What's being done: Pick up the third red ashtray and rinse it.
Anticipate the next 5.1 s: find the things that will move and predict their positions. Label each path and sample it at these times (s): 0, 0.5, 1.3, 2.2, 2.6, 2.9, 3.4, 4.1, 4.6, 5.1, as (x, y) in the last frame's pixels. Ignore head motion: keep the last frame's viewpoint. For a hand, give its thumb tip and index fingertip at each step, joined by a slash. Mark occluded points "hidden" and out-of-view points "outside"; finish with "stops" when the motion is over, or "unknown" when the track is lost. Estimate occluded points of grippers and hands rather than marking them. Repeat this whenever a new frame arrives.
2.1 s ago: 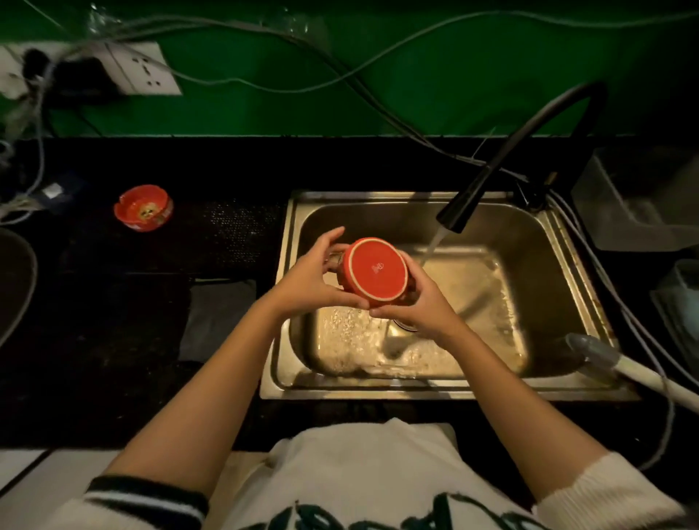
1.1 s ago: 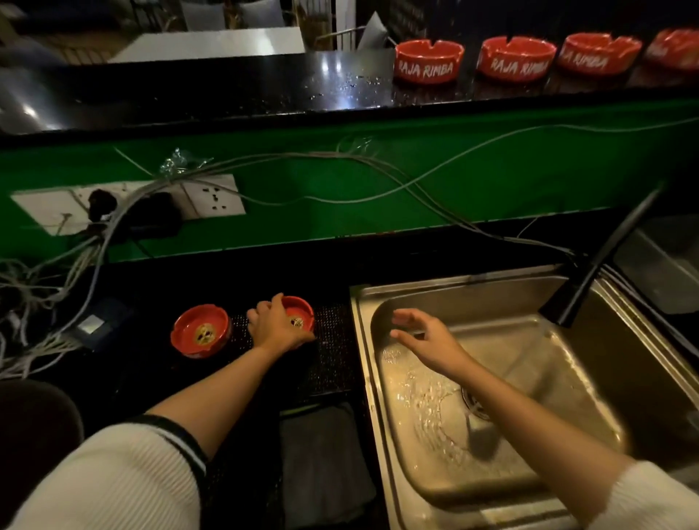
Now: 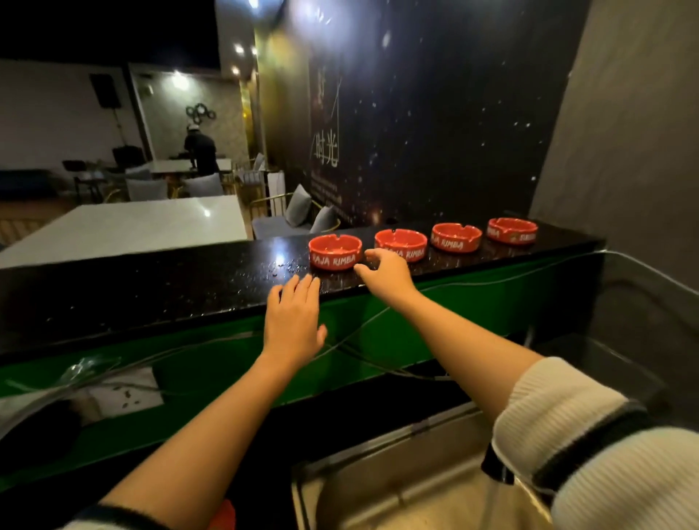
red ashtray: (335, 251) (332, 247) (416, 361) outside (475, 504) (464, 520) (491, 518) (482, 524) (491, 513) (478, 511)
left hand: (324, 329)/(312, 280) (321, 339)/(311, 290) (417, 435)/(383, 343) outside/(486, 522) outside/(448, 480) outside/(441, 493) outside/(471, 502) outside/(459, 503) outside/(471, 499) outside/(451, 484)
right hand: (356, 267)/(364, 256) (308, 254)/(357, 238) (421, 402)/(431, 324) outside/(495, 506) outside/(481, 477) outside/(468, 507) outside/(487, 481) outside/(479, 520) outside/(483, 478) outside/(480, 478)

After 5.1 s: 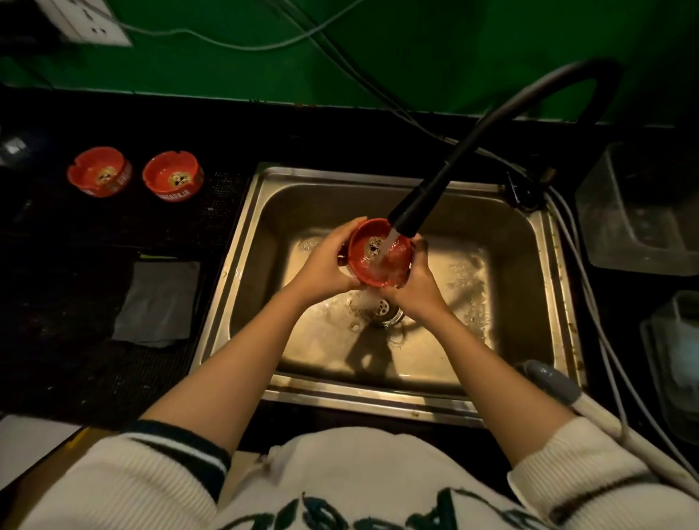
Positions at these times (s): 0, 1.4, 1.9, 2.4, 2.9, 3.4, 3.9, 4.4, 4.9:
red ashtray: (379, 252) (372, 253) (371, 279) (388, 264) (376, 268) (385, 285) (382, 280) (377, 286) (379, 273)
left hand: (375, 287)/(365, 222) (365, 281)/(361, 220) (359, 318)/(362, 262) (396, 305)/(374, 242) (367, 304)/(363, 234) (375, 299)/(375, 270) (368, 261)/(373, 261) (376, 328)/(366, 277) (374, 310)/(371, 246)
right hand: (362, 287)/(402, 233) (357, 289)/(397, 234) (370, 318)/(386, 268) (384, 302)/(403, 238) (371, 316)/(392, 255) (388, 309)/(391, 275) (394, 267)/(399, 264) (381, 274)/(386, 258) (375, 317)/(390, 252)

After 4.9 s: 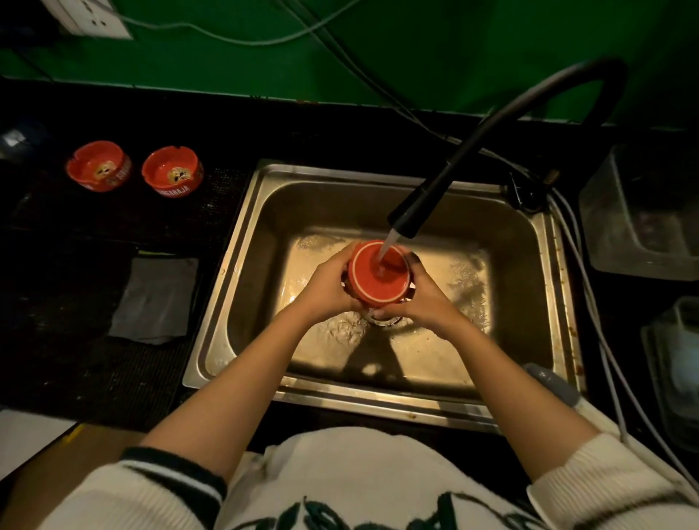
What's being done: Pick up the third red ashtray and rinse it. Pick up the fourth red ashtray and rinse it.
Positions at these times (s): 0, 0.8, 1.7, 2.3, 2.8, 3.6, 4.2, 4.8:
red ashtray: (379, 273) (377, 272) (372, 268) (365, 284) (328, 278) (147, 263) (56, 221) hidden
left hand: (373, 311)/(371, 246) (385, 303)/(367, 244) (385, 304)/(357, 247) (356, 320)/(355, 253) (329, 298)/(312, 227) (165, 256)/(161, 228) (92, 238)/(74, 193) (229, 126)/(230, 57)
right hand: (373, 318)/(390, 252) (368, 310)/(396, 244) (368, 302)/(380, 238) (364, 327)/(378, 262) (323, 308)/(363, 239) (167, 262)/(189, 269) (204, 245)/(223, 224) (279, 138)/(304, 93)

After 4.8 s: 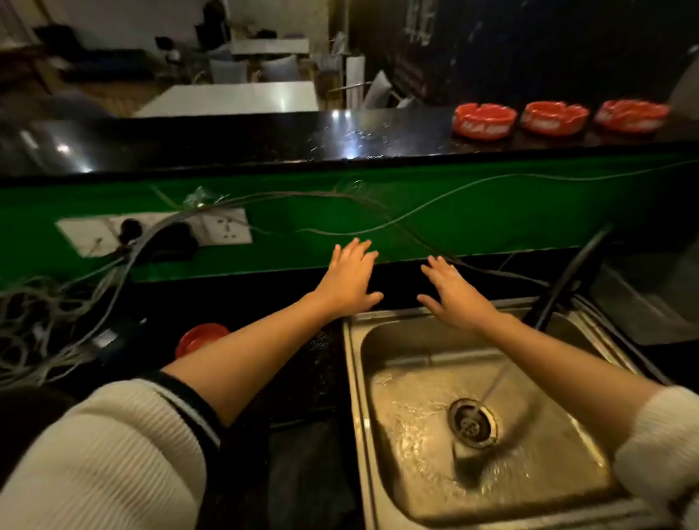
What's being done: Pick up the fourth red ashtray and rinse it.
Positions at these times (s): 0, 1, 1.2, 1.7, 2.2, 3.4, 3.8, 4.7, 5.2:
red ashtray: (484, 120) (485, 115) (489, 117) (537, 202) (492, 363) (498, 370) (491, 387) (507, 367) (494, 391)
left hand: (383, 293)/(374, 248) (454, 209)/(462, 151) (457, 207)/(464, 150) (511, 267)/(485, 204) (510, 413)/(458, 337) (505, 404)/(477, 340) (505, 418)/(471, 372) (517, 398)/(489, 341) (506, 425)/(473, 364)
right hand: (417, 295)/(424, 261) (467, 119)/(515, 105) (473, 118)/(513, 113) (539, 227)/(551, 173) (531, 409)/(506, 335) (505, 413)/(505, 357) (517, 417)/(493, 383) (505, 402)/(524, 347) (516, 437)/(495, 385)

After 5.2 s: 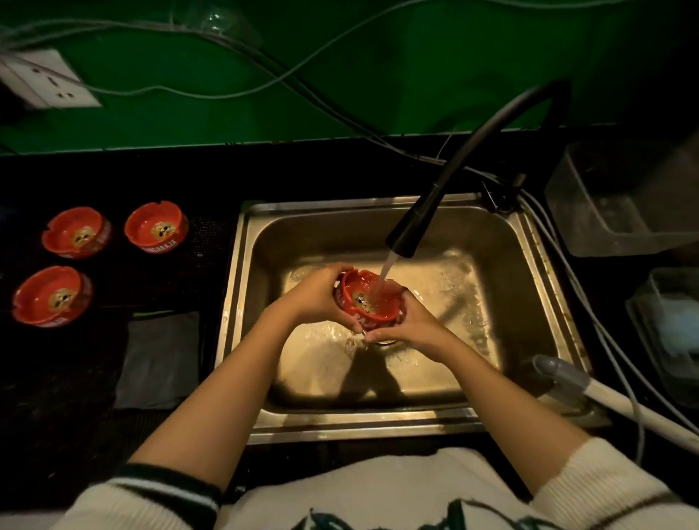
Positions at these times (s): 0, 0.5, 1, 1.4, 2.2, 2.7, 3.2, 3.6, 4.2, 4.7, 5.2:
red ashtray: (369, 297) (393, 288) (387, 285) (374, 292) (391, 283) (379, 282) (386, 302) (391, 288) (378, 284) (385, 310) (378, 297)
left hand: (361, 333)/(355, 268) (399, 333)/(379, 275) (383, 312)/(373, 252) (358, 326)/(364, 264) (398, 324)/(380, 263) (370, 314)/(368, 252) (372, 341)/(377, 299) (391, 332)/(380, 268) (367, 314)/(364, 251) (373, 315)/(372, 291) (384, 291)/(371, 276)
right hand: (362, 346)/(378, 291) (392, 330)/(404, 261) (370, 323)/(409, 264) (366, 336)/(381, 288) (384, 323)/(408, 252) (363, 325)/(390, 268) (382, 327)/(396, 279) (381, 329)/(408, 260) (365, 329)/(398, 265) (381, 332)/(390, 299) (384, 277)/(387, 262)

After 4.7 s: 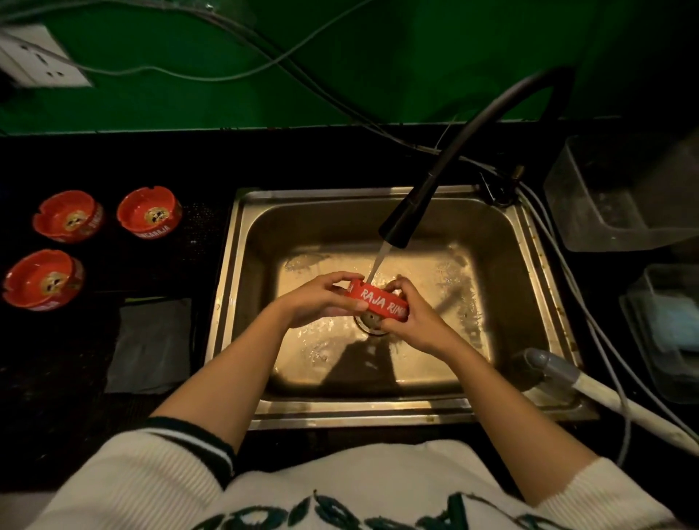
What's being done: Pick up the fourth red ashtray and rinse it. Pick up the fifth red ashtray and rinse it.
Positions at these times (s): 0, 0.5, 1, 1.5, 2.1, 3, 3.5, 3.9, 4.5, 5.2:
red ashtray: (378, 301) (371, 288) (374, 288) (376, 282) (373, 283) (286, 285) (143, 271) (133, 260) (123, 268) (123, 268)
folded gray cloth: (150, 345) (150, 345) (150, 345) (150, 345) (150, 345) (150, 345) (150, 345) (150, 345) (137, 347) (121, 432)
left hand: (366, 306)/(366, 281) (377, 281)/(365, 266) (370, 332)/(366, 276) (367, 322)/(369, 256) (368, 326)/(363, 259) (284, 328)/(280, 251) (168, 277)/(116, 239) (160, 274)/(111, 232) (130, 365)/(112, 335) (149, 408)/(140, 373)
right hand: (373, 323)/(383, 290) (377, 267)/(382, 252) (368, 316)/(384, 266) (371, 327)/(388, 265) (369, 325)/(388, 254) (291, 338)/(298, 278) (261, 299)/(286, 288) (267, 329)/(291, 321) (162, 390)/(163, 368) (159, 423)/(154, 404)

